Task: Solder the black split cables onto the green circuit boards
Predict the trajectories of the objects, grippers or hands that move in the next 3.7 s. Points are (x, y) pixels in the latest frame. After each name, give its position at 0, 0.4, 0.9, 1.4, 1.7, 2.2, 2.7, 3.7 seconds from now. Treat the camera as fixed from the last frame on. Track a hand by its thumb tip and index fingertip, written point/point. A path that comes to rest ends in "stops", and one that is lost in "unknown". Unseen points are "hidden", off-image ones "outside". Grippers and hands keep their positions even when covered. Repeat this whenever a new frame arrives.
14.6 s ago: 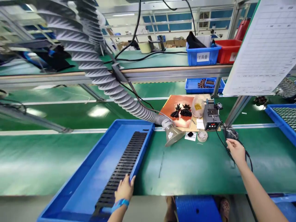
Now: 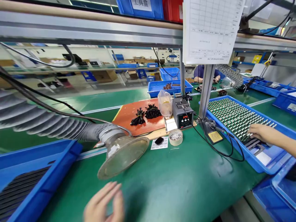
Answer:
set of green circuit boards: hidden hidden hidden hidden (256, 130) (270, 106) (188, 183) (186, 182)
left hand: (121, 193)/(121, 185) (176, 169)/(179, 168) (172, 171)/(175, 171) (172, 172)/(174, 172) (171, 171)/(174, 172) (173, 172)/(175, 172) (173, 177)/(176, 174) (140, 188)/(132, 180)
right hand: (249, 135)/(249, 134) (248, 139)/(244, 139) (241, 138)/(237, 135) (243, 140)/(239, 135) (245, 138)/(240, 134) (276, 107)/(278, 98) unknown

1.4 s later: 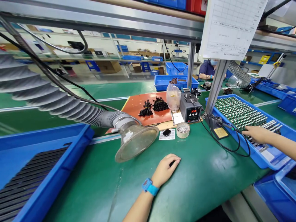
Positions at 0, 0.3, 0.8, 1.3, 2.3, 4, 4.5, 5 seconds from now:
set of green circuit boards: hidden (260, 129) (277, 106) (190, 175) (188, 174) hidden (189, 169) (200, 172)
left hand: (180, 160)/(182, 162) (180, 160)/(182, 161) (181, 160)/(183, 161) (182, 165)/(183, 163) (150, 172)/(142, 165) unknown
right hand: (247, 137)/(244, 133) (250, 136)/(246, 132) (287, 106)/(288, 98) unknown

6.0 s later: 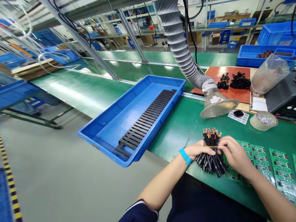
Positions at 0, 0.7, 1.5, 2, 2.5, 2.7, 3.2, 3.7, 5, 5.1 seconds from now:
set of green circuit boards: (261, 168) (261, 168) (261, 168) (261, 168) (261, 168) (261, 168) (266, 167) (280, 174) stops
bundle of black split cables: (211, 152) (224, 161) (224, 174) (193, 124) (196, 123) (196, 123) (198, 122) (200, 124) stops
single black split cable: hidden hidden hidden hidden hidden hidden hidden (202, 120) (234, 153) (234, 154)
left hand: (217, 156)/(220, 149) (224, 171)/(218, 164) (230, 193)/(236, 182) (196, 130)/(203, 118) (204, 131)/(207, 119) (204, 131)/(208, 120) (206, 129)/(207, 126) (202, 120)/(199, 117) (244, 146)/(238, 144) (244, 147)/(239, 145)
right hand: (220, 146)/(219, 151) (242, 134)/(242, 148) (244, 134)/(233, 138) unknown

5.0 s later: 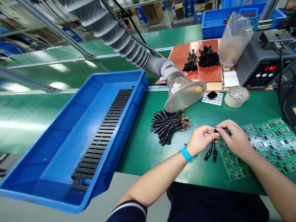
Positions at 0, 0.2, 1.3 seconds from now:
single black split cable: (213, 146) (213, 146) (206, 138)
left hand: (221, 135)/(217, 133) (221, 136)/(218, 133) (207, 126)/(198, 124)
right hand: (219, 129)/(218, 130) (219, 130)/(217, 131) (236, 120)/(233, 115)

